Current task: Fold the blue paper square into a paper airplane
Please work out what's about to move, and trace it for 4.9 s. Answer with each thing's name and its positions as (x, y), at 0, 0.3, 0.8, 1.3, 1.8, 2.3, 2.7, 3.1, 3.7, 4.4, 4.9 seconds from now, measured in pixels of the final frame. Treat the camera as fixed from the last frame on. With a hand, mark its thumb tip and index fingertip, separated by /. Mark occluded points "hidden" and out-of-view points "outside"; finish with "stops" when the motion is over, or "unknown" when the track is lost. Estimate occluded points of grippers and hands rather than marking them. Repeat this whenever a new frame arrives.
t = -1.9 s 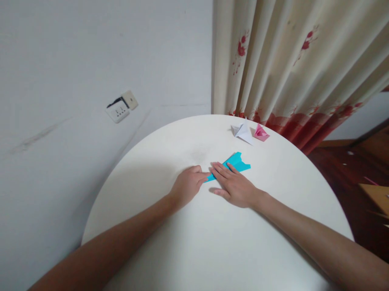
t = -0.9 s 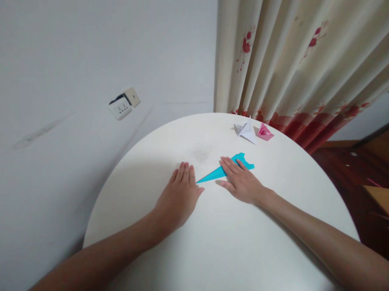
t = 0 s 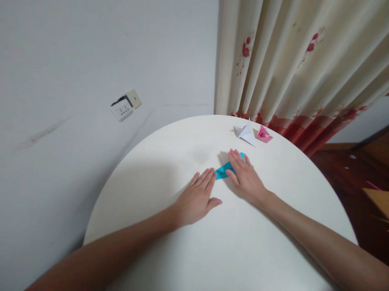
blue paper airplane: (228, 168) (228, 169) (230, 168) (230, 168) (229, 168) (229, 168) (231, 167) (233, 169) (232, 170) (233, 169) (229, 181)
right hand: (227, 172)/(228, 154) (221, 181)/(220, 163) (235, 164)/(241, 147) (218, 184)/(218, 165) (234, 164)/(240, 149) (222, 179)/(224, 161) (237, 163)/(244, 150) (219, 184)/(218, 165) (220, 182)/(219, 164) (221, 182)/(220, 165) (232, 179)/(229, 176)

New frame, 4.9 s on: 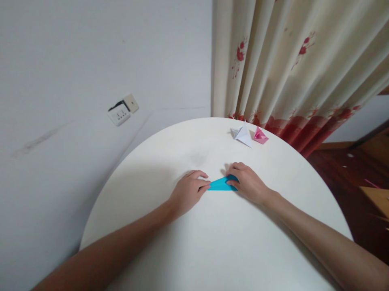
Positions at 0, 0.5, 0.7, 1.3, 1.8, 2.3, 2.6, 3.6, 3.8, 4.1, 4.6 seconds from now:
blue paper airplane: (226, 184) (228, 192) (228, 190) (225, 179) (224, 177) (225, 174) (222, 173) (223, 168) stops
left hand: (207, 185)/(212, 185) (208, 185)/(211, 184) (209, 184)/(210, 183) (208, 181)/(209, 184) (206, 180)/(213, 180) (209, 185)/(216, 179) (207, 181)/(211, 182) (209, 190)/(213, 182) (210, 194)/(213, 181) (209, 211)/(203, 187) (204, 186)/(204, 180)
right hand: (229, 181)/(226, 178) (231, 189)/(231, 186) (231, 185)/(233, 187) (236, 178)/(232, 183) (228, 173)/(224, 173) (228, 168)/(226, 166) (222, 177)/(218, 175) (224, 174)/(226, 157) (212, 189)/(211, 170) stops

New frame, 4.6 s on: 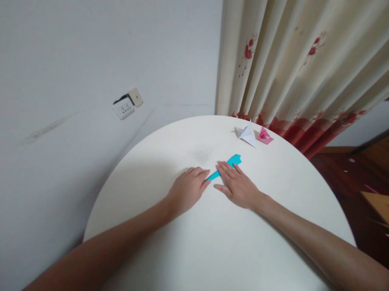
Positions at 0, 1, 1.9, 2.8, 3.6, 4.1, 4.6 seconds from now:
blue paper airplane: (226, 167) (224, 178) (234, 168) (233, 171) (235, 170) (239, 181) (238, 181)
left hand: (208, 182)/(208, 177) (208, 182)/(209, 181) (213, 176)/(215, 181) (220, 180)/(215, 193) (220, 184)/(212, 198) (219, 189)/(221, 189) (217, 186)/(220, 190)
right hand: (216, 187)/(216, 166) (226, 178)/(222, 177) (227, 175)/(232, 182) (227, 176)/(222, 173) (225, 178)/(225, 185) (223, 186)/(223, 190) (222, 187)/(224, 192)

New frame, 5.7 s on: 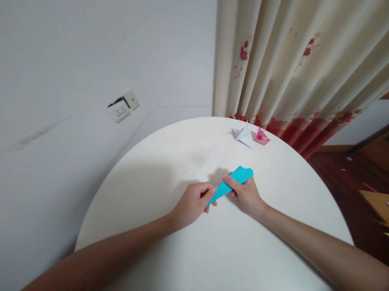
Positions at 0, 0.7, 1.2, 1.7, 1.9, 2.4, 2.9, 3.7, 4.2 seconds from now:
blue paper airplane: (227, 185) (227, 188) (223, 193) (224, 194) (222, 188) (227, 179) (238, 169) (244, 162) (223, 188)
left hand: (217, 189)/(215, 205) (220, 193)/(218, 204) (221, 192)/(219, 206) (222, 193)/(219, 207) (218, 189)/(217, 203) (220, 192)/(217, 205) (222, 199)/(219, 211) (220, 200)/(217, 212) (227, 207)/(225, 200)
right hand: (224, 176)/(231, 186) (221, 183)/(229, 195) unknown

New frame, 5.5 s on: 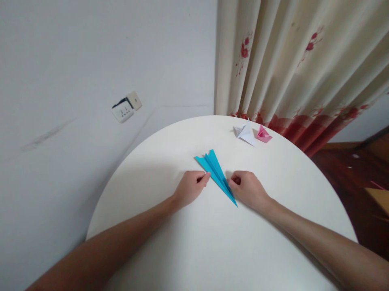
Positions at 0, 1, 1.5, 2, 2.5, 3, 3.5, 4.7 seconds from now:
blue paper airplane: (215, 172) (224, 159) (290, 131) (282, 139) (282, 139) (282, 139) (282, 139) (277, 132)
left hand: (210, 174)/(203, 188) (211, 176)/(204, 190) (212, 174)/(204, 188) (212, 175)/(205, 188) (206, 172)/(209, 153) (212, 182)/(214, 165) (212, 183)/(215, 166) (246, 135)/(248, 131)
right hand: (230, 181)/(233, 188) (237, 173)/(239, 180) (292, 143)/(290, 144) (287, 142)/(287, 146) (269, 145)/(266, 131) (220, 185)/(219, 166) (220, 186)/(219, 167) (278, 136)/(274, 133)

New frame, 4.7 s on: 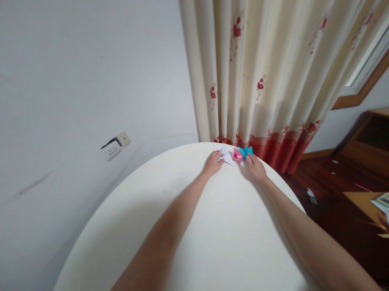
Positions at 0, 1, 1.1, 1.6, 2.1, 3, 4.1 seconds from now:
blue paper airplane: (247, 154) (225, 180) stops
white origami crane: (226, 156) (191, 215) (191, 217) (187, 221) (184, 235) (184, 236) (184, 219)
pink origami piece: (237, 155) (210, 189) stops
left hand: (223, 159)/(224, 155) (187, 205)/(188, 201) (189, 207)/(189, 200) (173, 207)/(173, 190) (175, 211)/(178, 205) (176, 205)/(181, 210) (187, 214)/(187, 215)
right hand: (247, 157)/(246, 154) (195, 206)/(196, 208) (193, 211)/(201, 216) (189, 211)/(194, 211) (184, 226)/(192, 225) (186, 224)/(190, 227) (190, 213)/(196, 203)

